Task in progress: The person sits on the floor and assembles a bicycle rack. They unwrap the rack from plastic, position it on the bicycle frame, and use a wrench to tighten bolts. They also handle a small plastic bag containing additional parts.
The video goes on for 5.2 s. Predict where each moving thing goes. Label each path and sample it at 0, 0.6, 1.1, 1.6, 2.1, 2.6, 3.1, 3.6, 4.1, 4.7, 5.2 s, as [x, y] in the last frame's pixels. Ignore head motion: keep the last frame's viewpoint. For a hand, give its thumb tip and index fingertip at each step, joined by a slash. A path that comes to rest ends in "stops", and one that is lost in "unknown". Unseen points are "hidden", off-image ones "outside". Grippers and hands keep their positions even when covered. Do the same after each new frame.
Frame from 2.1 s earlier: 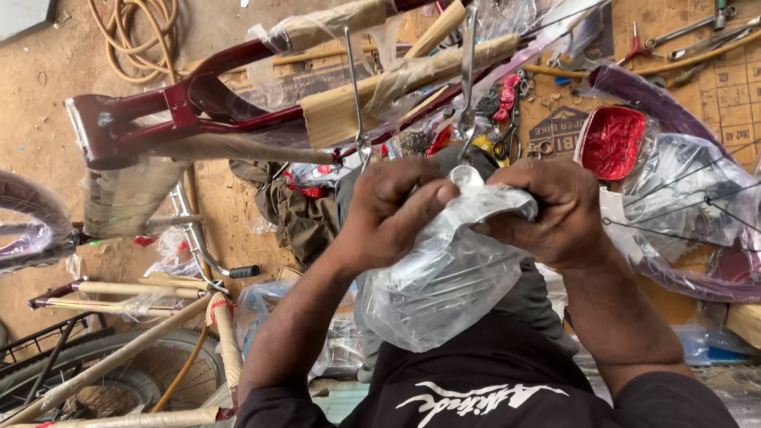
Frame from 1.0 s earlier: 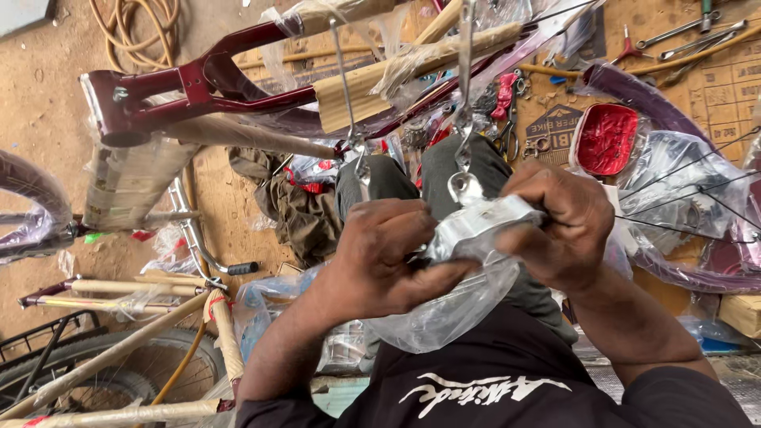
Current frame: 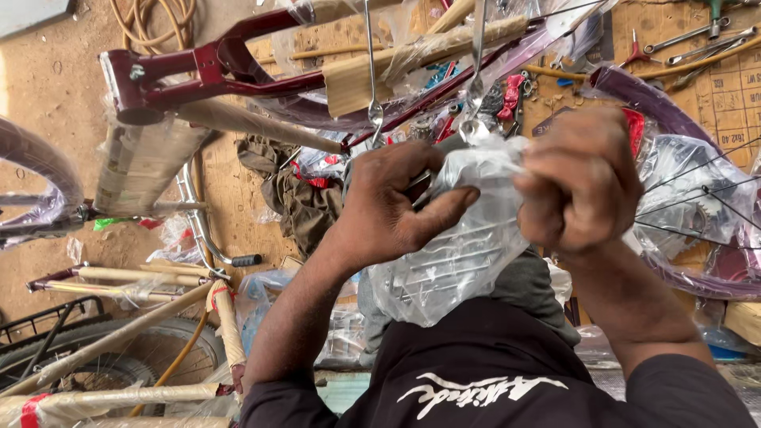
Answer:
chrome bicycle rack wrapped in clear plastic: [449, 226] [442, 225] [474, 241] [484, 178] [507, 172] [593, 149] [542, 144] [487, 154] [453, 161] [458, 165] [456, 167]
small cardboard box of nuts and bolts: hidden hidden hidden [462, 212] [462, 212] [483, 187] [509, 189] [541, 191] stops
left hand: [468, 194]/[439, 182] [453, 188]/[440, 188] [503, 240]/[455, 221] [464, 176]/[451, 151] [442, 164]/[435, 171] [461, 197]/[454, 196] [500, 188]/[493, 190] [415, 160]/[435, 170] [415, 183]/[425, 188] [420, 170]/[432, 177] [418, 180]/[427, 186]
right hand: [520, 163]/[526, 164] [503, 158]/[507, 132] [551, 199]/[532, 176] [503, 167]/[512, 167] [567, 150]/[576, 155] [668, 155]/[681, 163] [581, 146]/[590, 150] [453, 201]/[467, 198] [429, 189]/[433, 185] [440, 216]/[440, 208] [437, 219]/[424, 203]

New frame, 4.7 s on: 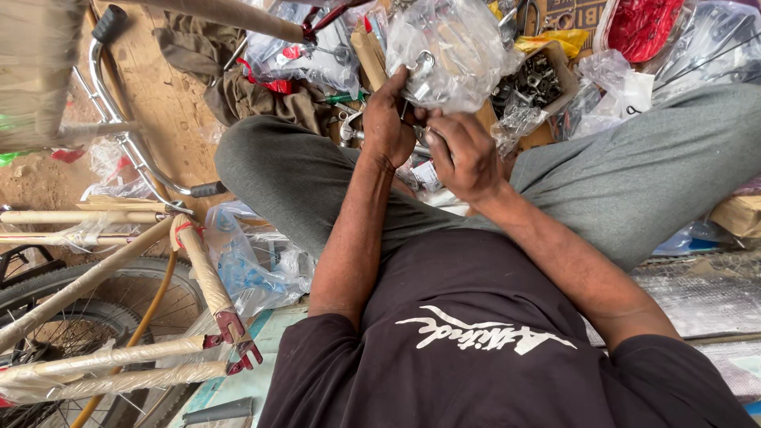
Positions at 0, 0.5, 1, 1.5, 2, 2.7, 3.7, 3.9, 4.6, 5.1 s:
chrome bicycle rack wrapped in clear plastic: [449, 57] [445, 59] [448, 60] [439, 50] [434, 51] [431, 61] [450, 58] [453, 58] stops
left hand: [398, 67]/[413, 77] [394, 80]/[405, 88] [412, 92]/[420, 116] [406, 102]/[409, 96] [390, 111]/[393, 103] [394, 105]/[405, 108] [411, 108]/[429, 107] [411, 108]/[428, 102] [395, 107]/[407, 98] [395, 104]/[413, 104]
right hand: [429, 130]/[429, 120] [423, 133]/[407, 114] [427, 131]/[421, 120] [435, 86]/[439, 65] [423, 74]/[434, 60] [438, 80]/[434, 60] [441, 77]/[443, 69] [440, 88]/[435, 71] [419, 105]/[410, 102] [428, 113]/[416, 81]

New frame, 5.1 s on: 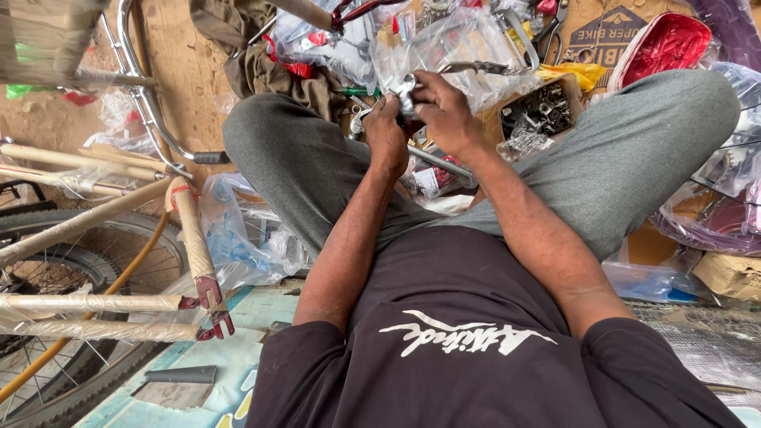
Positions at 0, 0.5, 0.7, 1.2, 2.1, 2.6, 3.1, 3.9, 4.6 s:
chrome bicycle rack wrapped in clear plastic: [452, 57] [457, 52] [443, 63] [434, 59] [523, 27] outside [459, 7] outside [444, 5]
left hand: [390, 96]/[407, 99] [388, 94]/[401, 91] [375, 99]/[391, 95] [355, 87]/[368, 89] [422, 87]/[431, 84] [387, 31]/[399, 27] [392, 21]/[397, 21] [377, 10]/[388, 4] outside/[402, 8]
right hand: [419, 108]/[413, 78] [416, 104]/[414, 77] [462, 105]/[471, 78] [426, 56]/[428, 53] [410, 24]/[439, 33] [397, 9]/[411, 3] [409, 12]/[423, 11] [432, 2]/outside [456, 2]/[471, 4]

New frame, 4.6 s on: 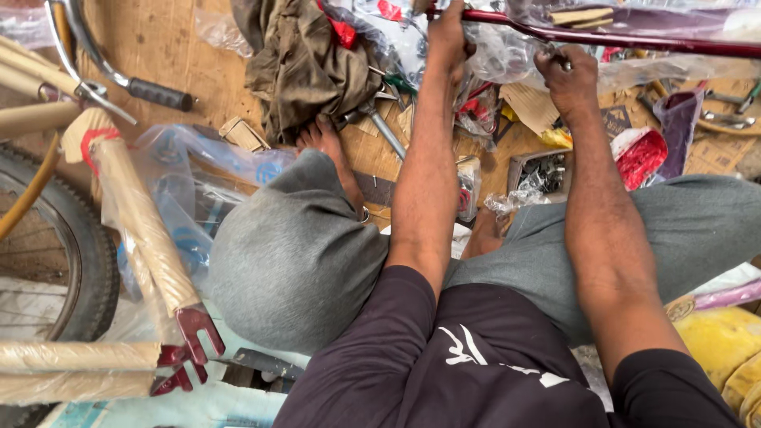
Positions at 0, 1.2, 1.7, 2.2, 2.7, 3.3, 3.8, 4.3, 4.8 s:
chrome bicycle rack wrapped in clear plastic: [517, 50] [518, 53] [528, 59] [537, 64] [546, 53] [550, 48] [561, 53] [549, 56] [548, 57]
small silver metal clamp plate: hidden hidden hidden hidden hidden [467, 49] [481, 27] outside outside
right hand: [537, 59]/[545, 68] [577, 61]/[557, 64] [514, 117]/[516, 115] [448, 145]/[450, 142] [448, 145]/[456, 149] [475, 57]/[475, 46] [487, 33]/[495, 20] outside [488, 10]/[489, 17]

